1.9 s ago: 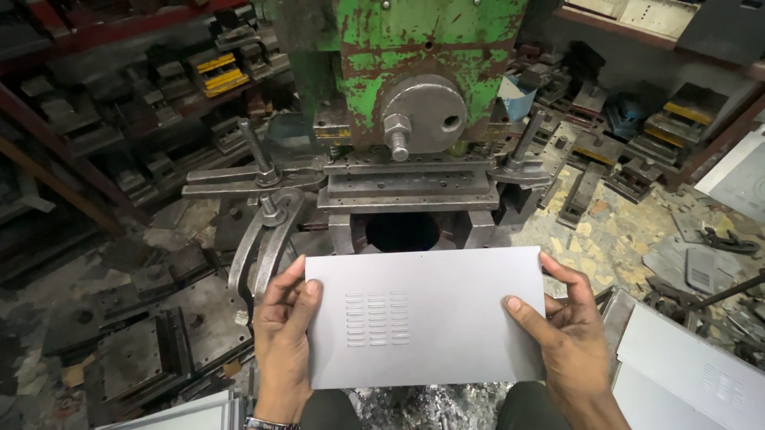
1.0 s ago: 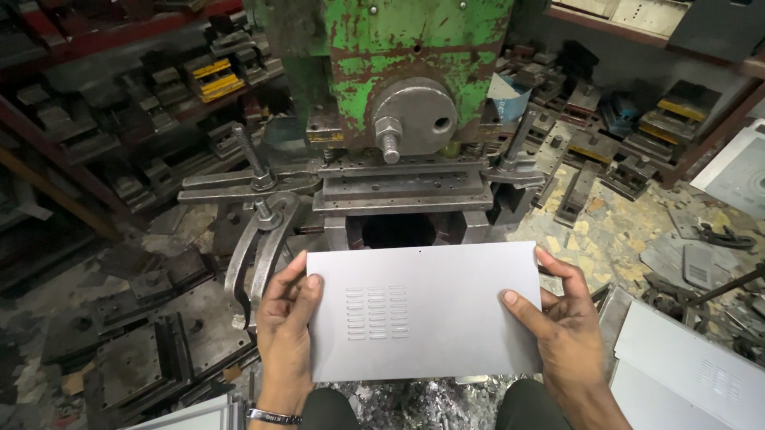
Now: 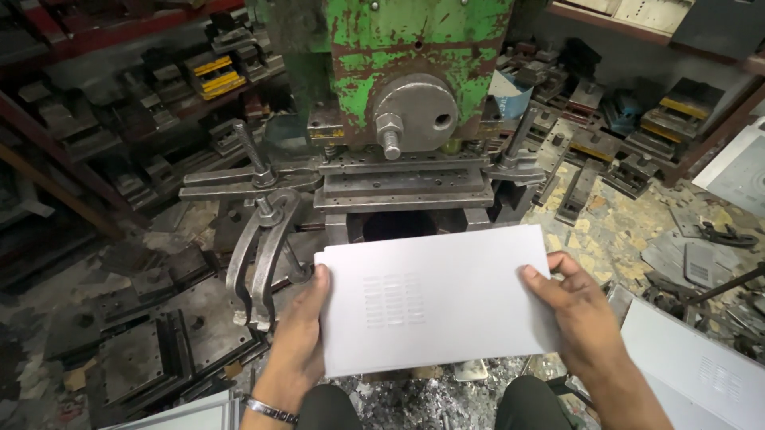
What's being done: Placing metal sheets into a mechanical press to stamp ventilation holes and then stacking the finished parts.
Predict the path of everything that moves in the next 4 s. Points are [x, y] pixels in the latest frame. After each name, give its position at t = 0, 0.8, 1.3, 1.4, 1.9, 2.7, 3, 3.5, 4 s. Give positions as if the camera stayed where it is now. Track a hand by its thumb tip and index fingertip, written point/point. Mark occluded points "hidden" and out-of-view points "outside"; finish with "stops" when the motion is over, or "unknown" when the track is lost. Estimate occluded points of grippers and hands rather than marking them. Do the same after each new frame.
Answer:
grey vented metal sheet: [438, 300] [561, 246] [409, 284] [400, 300] [389, 290] [430, 296] stops
grey vented metal sheet: hidden [385, 295] [346, 267] [345, 267] hidden hidden hidden hidden hidden
left hand: [332, 269]/[352, 273] [316, 284]/[321, 289] [308, 288]/[340, 292] [293, 294]/[341, 291] [340, 301]/[330, 283] [347, 310]/[334, 278] [114, 287]/[120, 264] [137, 230]/[181, 242] [152, 235]/[186, 234]
right hand: [526, 271]/[528, 270] [624, 242]/[637, 240] [397, 330]/[385, 265] [365, 347]/[343, 289] [398, 281]/[405, 257] [495, 269]/[495, 269] [487, 265]/[492, 265] [488, 271]/[488, 272] [482, 267]/[485, 269]

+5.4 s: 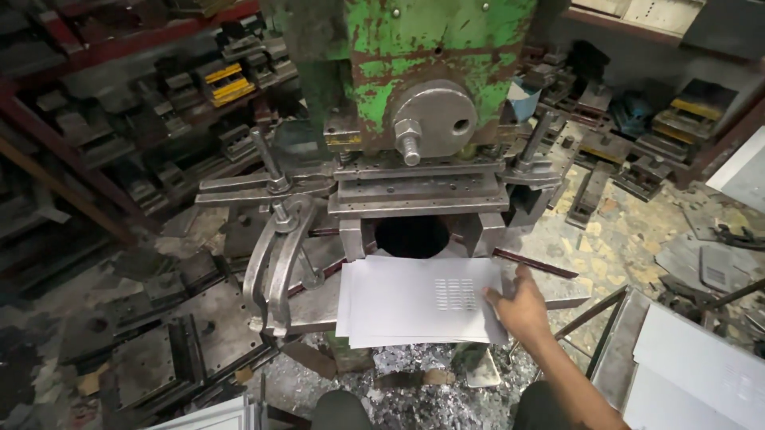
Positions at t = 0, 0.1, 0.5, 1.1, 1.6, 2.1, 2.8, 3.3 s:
grey vented metal sheet: hidden hidden hidden [349, 277] [438, 205] [413, 208] [402, 206] [399, 203]
right hand: [482, 291]/[522, 265] [487, 291]/[523, 268] [513, 290]/[531, 272] [436, 347]/[430, 327] [477, 224]/[472, 225] [444, 222]/[445, 228] [435, 219]/[438, 225] [430, 218]/[433, 225]

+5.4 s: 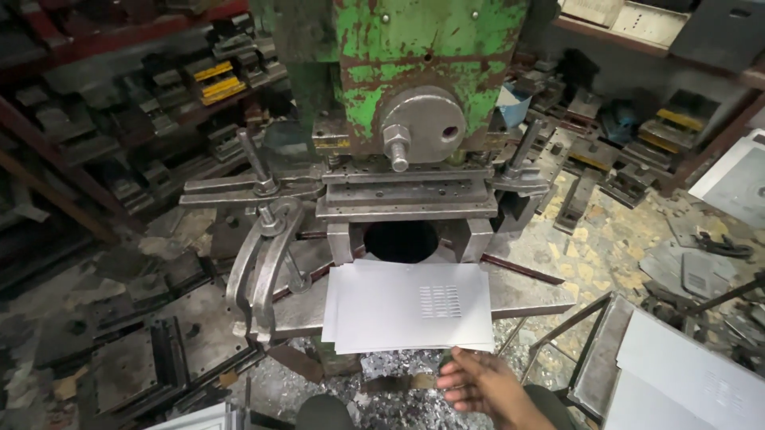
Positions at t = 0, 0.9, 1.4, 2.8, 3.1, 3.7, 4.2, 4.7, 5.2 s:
grey vented metal sheet: [412, 307] [412, 307] [412, 307] [412, 307] [412, 307] [412, 307] [412, 307] [388, 306] [338, 309]
grey vented metal sheet: hidden hidden [419, 209] [385, 207] [386, 207] [386, 207] [387, 208] [499, 252] [422, 310]
right hand: [456, 349]/[448, 372] [406, 374]/[398, 363] [450, 233]/[443, 234] [409, 223]/[407, 227] [409, 224]/[408, 229] [408, 223]/[407, 229] [409, 222]/[407, 229] [507, 285]/[502, 285] [420, 347]/[395, 314]

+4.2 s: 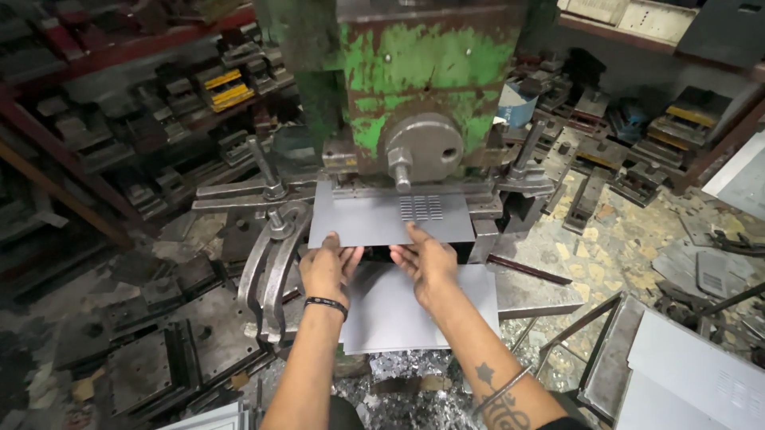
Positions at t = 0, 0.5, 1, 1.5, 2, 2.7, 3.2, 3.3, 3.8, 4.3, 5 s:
grey vented metal sheet: [404, 309] [393, 314] [344, 317] hidden hidden hidden hidden hidden hidden hidden hidden
grey vented metal sheet: [392, 216] [503, 258] [428, 317] [399, 323] [424, 297] [425, 298] [429, 306] stops
left hand: [332, 234]/[339, 248] [369, 341]/[321, 325] [307, 344]/[314, 345] [330, 357]/[331, 347] [359, 311]/[347, 318] [363, 304]/[362, 294] [354, 308]/[360, 298] [352, 306]/[358, 295] [342, 305]/[322, 275] [344, 308]/[329, 277] [345, 306]/[330, 276]
right hand: [413, 229]/[412, 236] [513, 290]/[507, 290] [427, 354]/[401, 322] [443, 315]/[463, 282] [486, 291]/[485, 278] [479, 287]/[480, 275] [484, 287]/[492, 266] [485, 286]/[500, 262] [503, 282]/[522, 242] [513, 282]/[532, 246] [514, 283]/[533, 248]

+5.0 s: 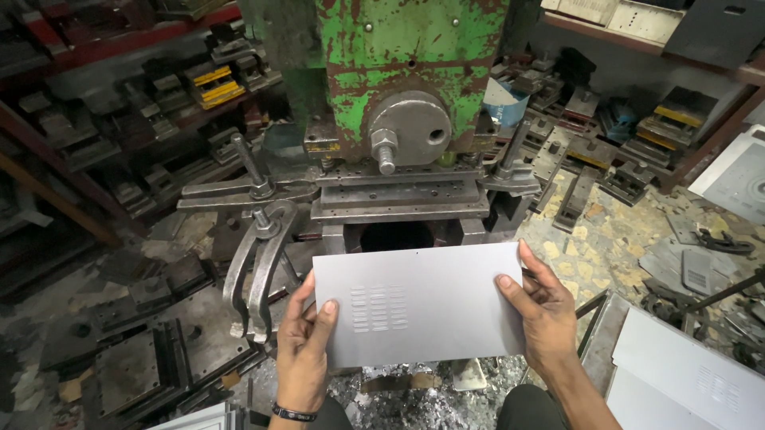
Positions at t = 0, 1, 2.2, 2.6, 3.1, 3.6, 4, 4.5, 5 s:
grey vented metal sheet: [420, 303] [420, 303] [424, 298] [423, 297] [424, 297] [423, 298] [421, 297] [437, 292] [427, 289]
left hand: [332, 304]/[318, 274] [332, 302]/[318, 273] [334, 275]/[320, 256] [331, 273]/[319, 260] [327, 273]/[321, 260] [327, 276]/[322, 262] [339, 272]/[332, 267] [351, 273]/[342, 274] [348, 252]/[376, 239]
right hand: [502, 280]/[521, 246] [503, 281]/[521, 247] [508, 276]/[525, 245] [509, 273]/[523, 246] [512, 276]/[525, 248] [512, 276]/[525, 250] [492, 271]/[505, 251] [504, 267]/[509, 259] [434, 248]/[417, 226]

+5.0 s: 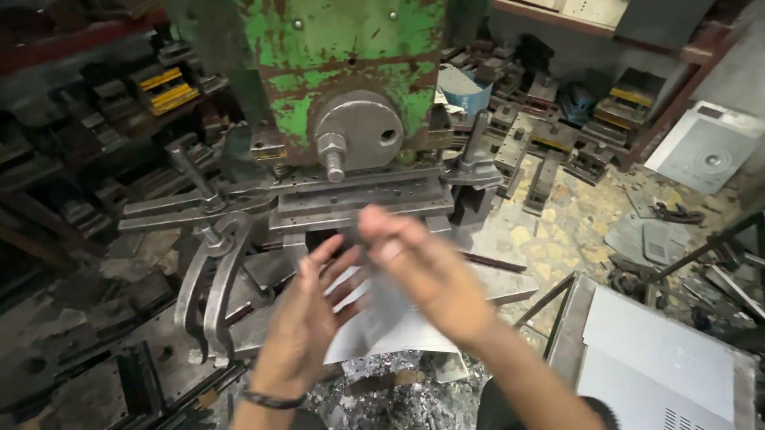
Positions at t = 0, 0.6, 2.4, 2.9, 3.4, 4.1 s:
grey vented metal sheet: [388, 293] [387, 306] stops
grey vented metal sheet: hidden hidden hidden hidden [215, 402] [385, 215]
left hand: [306, 261]/[338, 244] [342, 309]/[320, 288] unknown
right hand: [392, 251]/[374, 229] [411, 325]/[418, 290] [416, 330]/[419, 297] [418, 330]/[419, 296] [388, 403]/[377, 367] [422, 233]/[417, 233]

